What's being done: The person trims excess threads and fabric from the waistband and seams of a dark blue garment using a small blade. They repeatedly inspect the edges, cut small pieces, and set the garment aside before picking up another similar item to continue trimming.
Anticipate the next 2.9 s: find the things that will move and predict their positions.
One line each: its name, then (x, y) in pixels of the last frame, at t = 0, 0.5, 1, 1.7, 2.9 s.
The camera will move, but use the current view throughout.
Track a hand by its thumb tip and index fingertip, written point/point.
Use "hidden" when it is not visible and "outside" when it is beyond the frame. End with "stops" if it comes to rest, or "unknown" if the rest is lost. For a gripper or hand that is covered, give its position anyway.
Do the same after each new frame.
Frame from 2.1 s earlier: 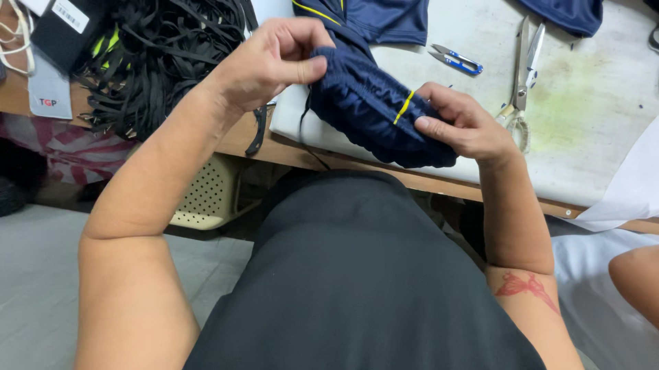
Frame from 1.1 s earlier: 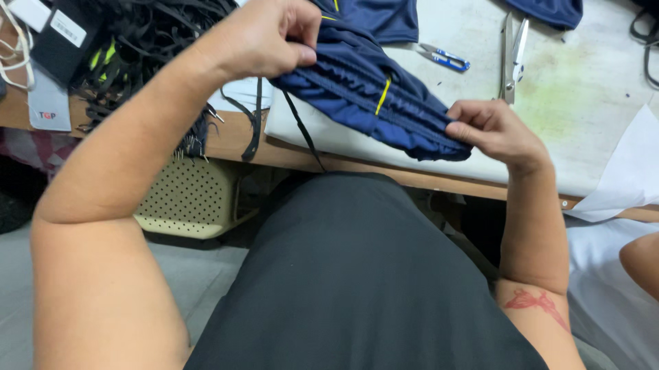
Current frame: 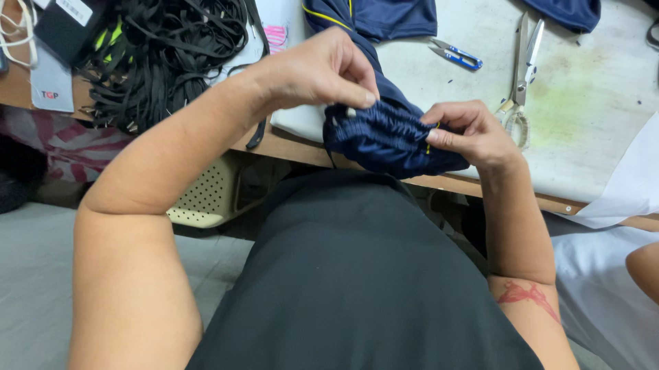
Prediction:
navy pants with yellow piping: (383, 98) (378, 77) (264, 53) (369, 25) (373, 23)
thin metal threading rod: (351, 112) (343, 108) (111, 60) (182, 87) (221, 134)
single black drawstring: (331, 157) (333, 151) (279, 151) (308, 123) (339, 113)
left hand: (367, 104)/(370, 105) (345, 111)/(363, 94) (77, 52)/(96, 53) (94, 103)/(106, 105) (284, 99)/(287, 103)
right hand: (429, 137)/(422, 130) (416, 126)/(412, 115) (431, 68)/(432, 52) (443, 28)/(457, 31) outside

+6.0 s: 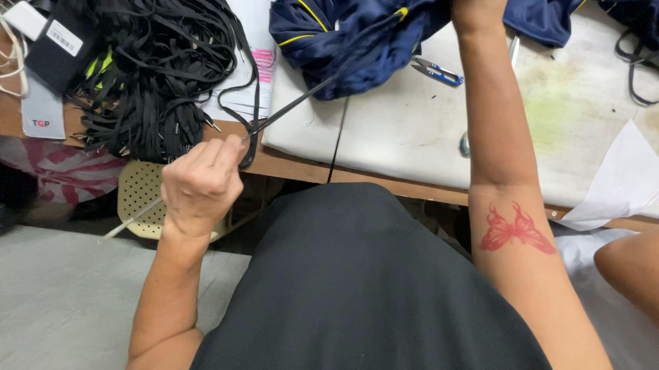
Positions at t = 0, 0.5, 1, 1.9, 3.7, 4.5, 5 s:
navy pants with yellow piping: hidden hidden (373, 58) (369, 72) hidden (414, 59) (398, 62)
thin metal threading rod: (160, 200) (308, 129) (308, 129) (308, 129) hidden (136, 106) hidden
single black drawstring: (299, 101) (355, 139) (335, 150) hidden (358, 44) (343, 49) (364, 50)
left hand: (235, 144)/(237, 140) (282, 105)/(297, 56) (319, 21)/(324, 5) (363, 33)/(360, 13) (314, 69)/(312, 83) (248, 54)/(249, 45) (293, 84)/(309, 60)

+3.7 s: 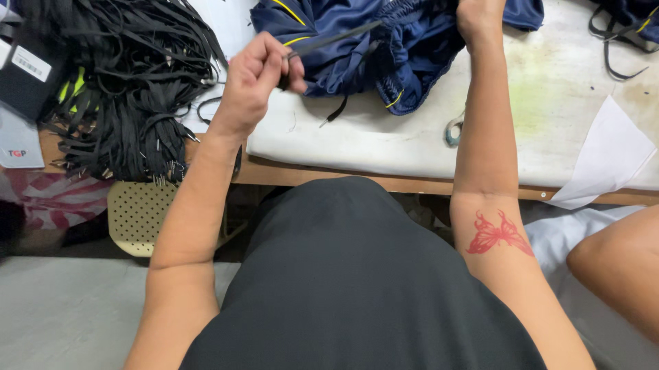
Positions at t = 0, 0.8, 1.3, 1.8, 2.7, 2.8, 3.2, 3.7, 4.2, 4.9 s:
navy pants with yellow piping: hidden (388, 54) (367, 53) (355, 59) stops
thin metal threading rod: hidden (119, 112) hidden hidden (238, 138) (242, 141) (253, 145) (252, 140) (229, 148) (250, 139)
single black drawstring: (329, 39) (312, 43) (337, 44) (342, 93) (402, 94) (366, 93) (358, 106) (350, 113) (351, 108) (356, 109)
left hand: (289, 65)/(289, 79) (224, 52)/(225, 44) (271, 82)/(284, 58) (320, 103)/(326, 99) (329, 113)/(334, 107) (335, 114)/(337, 108) (344, 108)/(344, 105) (340, 115)/(339, 114) (331, 106)/(330, 110) (334, 96)/(334, 94)

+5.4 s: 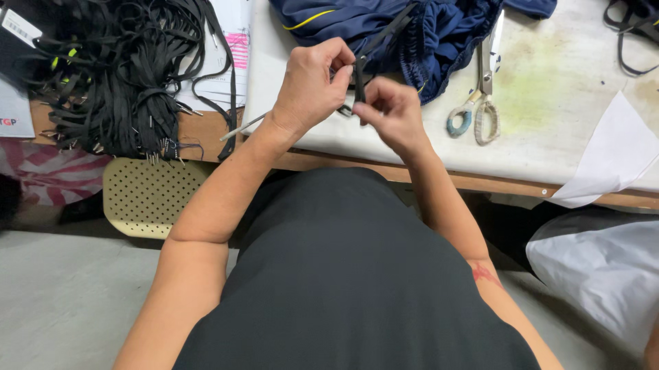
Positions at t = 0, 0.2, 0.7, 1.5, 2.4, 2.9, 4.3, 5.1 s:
navy pants with yellow piping: (391, 33) (391, 33) (391, 33) (391, 33) (391, 33) (391, 33) (391, 33) outside
thin metal threading rod: (261, 118) (255, 129) (270, 121) hidden outside hidden hidden hidden
single black drawstring: (359, 82) (351, 85) (371, 74) (379, 94) stops
bundle of black drawstrings: (124, 72) (124, 72) (124, 72) (134, 34) outside outside (188, 21) (119, 18)
left hand: (350, 66)/(349, 65) (348, 59)/(350, 59) (354, 81)/(353, 77) outside outside outside (179, 188)/(163, 109) (198, 80)/(172, 25)
right hand: (351, 114)/(361, 111) (371, 154)/(362, 145) (390, 64)/(381, 64) (443, 60)/(450, 59) (469, 59)/(489, 36) (248, 70)/(247, 58) outside (421, 67)/(463, 22)

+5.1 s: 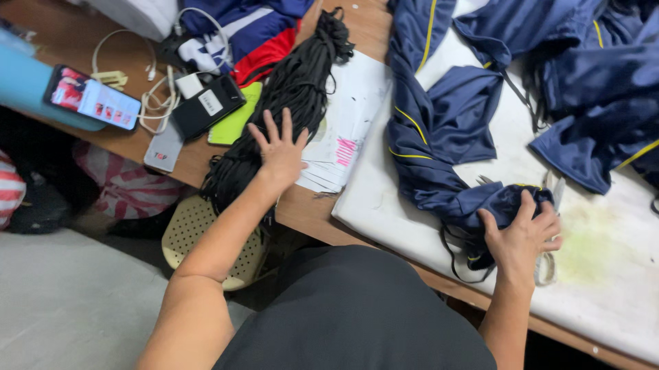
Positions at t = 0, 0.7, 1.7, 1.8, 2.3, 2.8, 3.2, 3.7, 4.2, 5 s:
navy pants with yellow piping: (448, 154) (434, 151) stops
single black drawstring: (458, 262) (472, 249) (371, 201) stops
bundle of black drawstrings: (278, 118) (281, 136) stops
blue thread snips: hidden (501, 181) (418, 184) (402, 169) (321, 130) stops
large metal scissors: (549, 226) (549, 226) (549, 226) (549, 226) (549, 226) (537, 234) (489, 204) (393, 81) outside outside
left hand: (305, 167)/(306, 131) (433, 202)/(447, 173) (438, 190)/(450, 192) (420, 169)/(427, 178) (381, 146)/(379, 134) (367, 163)/(356, 144) (464, 273)/(459, 198) (378, 122)/(394, 125) (379, 18)/(351, 12) outside
right hand: (478, 212)/(517, 192) (482, 230)/(496, 218) (437, 208)/(430, 203) (438, 212)/(436, 203) (450, 199)/(494, 184) (529, 241)/(542, 237) (498, 198)/(496, 184) (399, 51)/(396, 63) (417, 49)/(433, 34) (422, 63)/(423, 60)

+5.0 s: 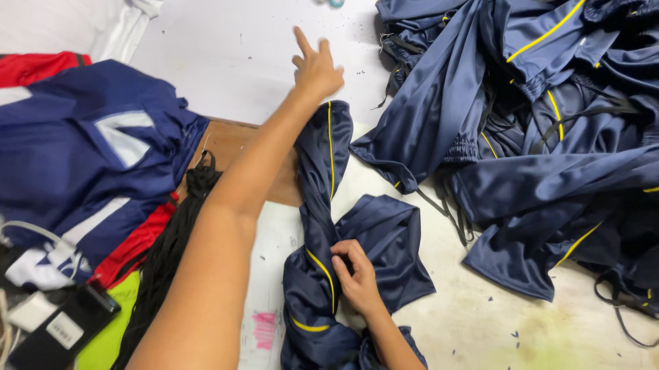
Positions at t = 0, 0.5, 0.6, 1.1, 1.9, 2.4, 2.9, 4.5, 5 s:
navy pants with yellow piping: (340, 267) (340, 267) (350, 276) outside outside outside outside outside outside
bundle of black drawstrings: (180, 242) (180, 242) (180, 242) (180, 242) (204, 315) (186, 305) stops
blue thread snips: (228, 344) (228, 344) (228, 344) (238, 299) (321, 348) outside outside outside hidden
left hand: (340, 75)/(321, 42) (248, 310)/(244, 306) (257, 336)/(249, 325) (226, 319)/(221, 308) outside outside outside outside outside
right hand: (334, 257)/(333, 251) outside/(365, 354) outside/(390, 360) outside (331, 346)/(321, 348) outside outside outside unknown

